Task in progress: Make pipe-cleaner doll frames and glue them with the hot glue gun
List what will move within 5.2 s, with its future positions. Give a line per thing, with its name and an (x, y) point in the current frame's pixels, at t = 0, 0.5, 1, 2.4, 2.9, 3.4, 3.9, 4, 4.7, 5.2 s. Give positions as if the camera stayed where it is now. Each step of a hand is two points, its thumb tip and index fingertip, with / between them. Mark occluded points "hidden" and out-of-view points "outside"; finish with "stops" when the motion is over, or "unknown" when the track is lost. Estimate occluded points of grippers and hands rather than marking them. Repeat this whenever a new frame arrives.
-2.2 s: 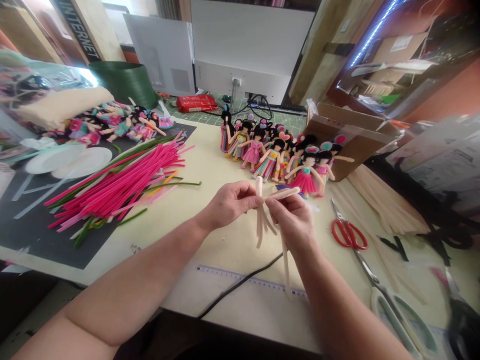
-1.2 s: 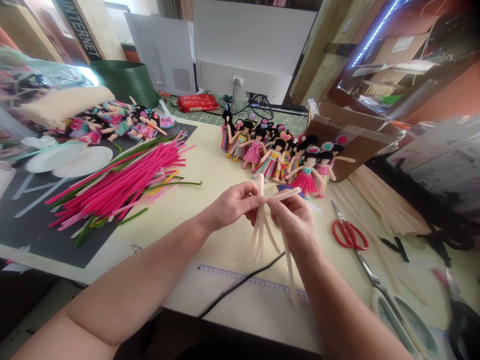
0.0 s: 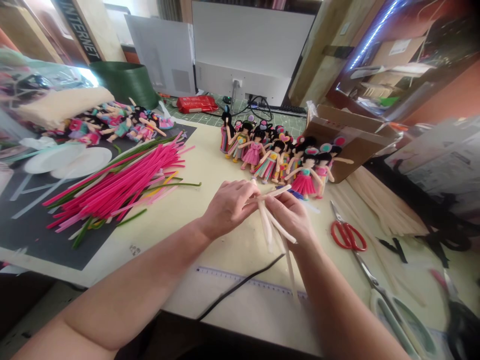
beige pipe-cleaner doll frame: (261, 200) (262, 201) (260, 201) (246, 199) (240, 201) stops
doll with pink top, striped skirt and teal hair flower: (322, 172) (322, 172) (322, 172) (322, 172) (325, 174) (314, 171) (320, 171) (320, 171) (351, 176) (347, 178)
left hand: (262, 202)/(257, 198) (261, 203)/(262, 203) (267, 201)/(261, 208) (255, 199)/(249, 209) (245, 199)/(232, 207) (249, 178)/(237, 181) (308, 187)/(320, 184) (308, 186)/(316, 185) (307, 181)/(313, 182) (292, 171)/(291, 173)
right hand: (265, 195)/(266, 199) (266, 196)/(267, 201) (269, 196)/(269, 202) (264, 238)/(276, 238) (342, 175)/(338, 178) (322, 180)/(319, 182) (332, 172)/(331, 181) (335, 172)/(334, 181) (369, 180)/(365, 183) (360, 182)/(365, 186)

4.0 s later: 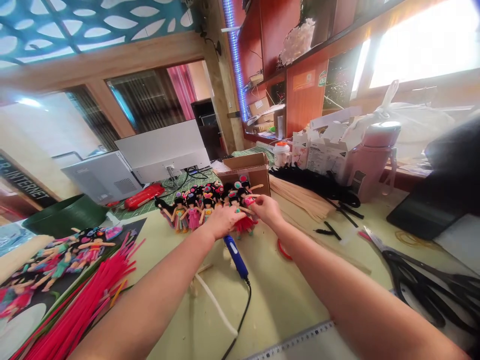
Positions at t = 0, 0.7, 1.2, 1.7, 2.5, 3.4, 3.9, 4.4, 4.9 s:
doll with pink top, striped skirt and teal hair flower: (247, 202) (260, 198) (260, 200) (257, 200) (254, 196) (183, 316) (190, 349) (183, 339) (192, 340)
left hand: (237, 224)/(244, 218) (233, 221)/(241, 217) (216, 221)/(220, 221) (230, 215)/(227, 215) (234, 204)/(235, 204) (170, 329)/(178, 302) outside/(164, 331) outside/(159, 329) (179, 344)/(180, 326)
right hand: (249, 202)/(255, 206) (261, 201)/(263, 202) (259, 203)/(265, 204) (257, 202)/(262, 203) (252, 198)/(252, 200) (305, 219)/(300, 220) (294, 242)/(292, 238) (302, 238)/(301, 234) (307, 215)/(305, 215)

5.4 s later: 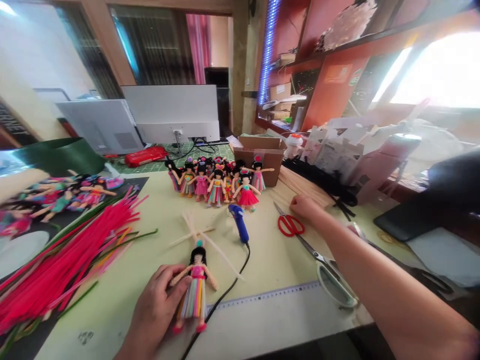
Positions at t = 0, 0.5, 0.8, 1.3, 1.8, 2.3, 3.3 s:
single beige pipe cleaner: hidden (266, 247) (288, 317) (296, 333) (309, 317) (320, 316) (200, 311)
left hand: (186, 277)/(185, 271) (165, 284)/(178, 279) (203, 359)/(215, 347) outside outside outside (193, 303)/(194, 312)
right hand: (293, 207)/(292, 208) (277, 251)/(274, 246) (252, 329)/(252, 338) (244, 354)/outside outside (262, 347)/outside (216, 344)/(196, 309)

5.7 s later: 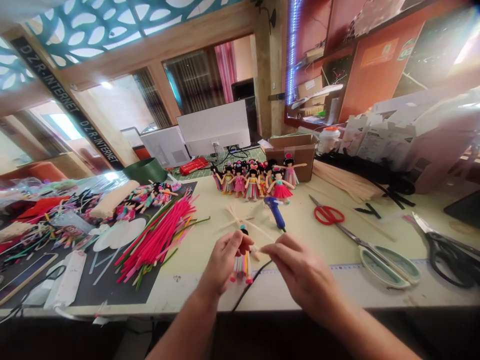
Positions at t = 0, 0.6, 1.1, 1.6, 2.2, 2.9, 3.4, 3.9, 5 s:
single beige pipe cleaner: (259, 250) (344, 281) (339, 312) (370, 320) (347, 249) (343, 211) (340, 203) (335, 207) (352, 222)
large scissors with pale green-white handles: (366, 248) (366, 248) (366, 248) (366, 248) (366, 248) (371, 251) (379, 275) (356, 267) (345, 262)
left hand: (242, 234)/(252, 244) (261, 263)/(255, 265) (255, 249)/(253, 257) (256, 251)/(256, 258) (274, 267)/(270, 275) (323, 244)/(317, 248) (319, 233)/(313, 237) (312, 230)/(309, 234) (317, 240)/(316, 241)
right hand: (273, 254)/(260, 254) (276, 258)/(262, 263) (267, 266)/(258, 268) (275, 259)/(262, 259) (295, 263)/(283, 263) (383, 266)/(391, 266) (406, 297)/(372, 285) (367, 279)/(355, 286) (344, 274)/(358, 282)

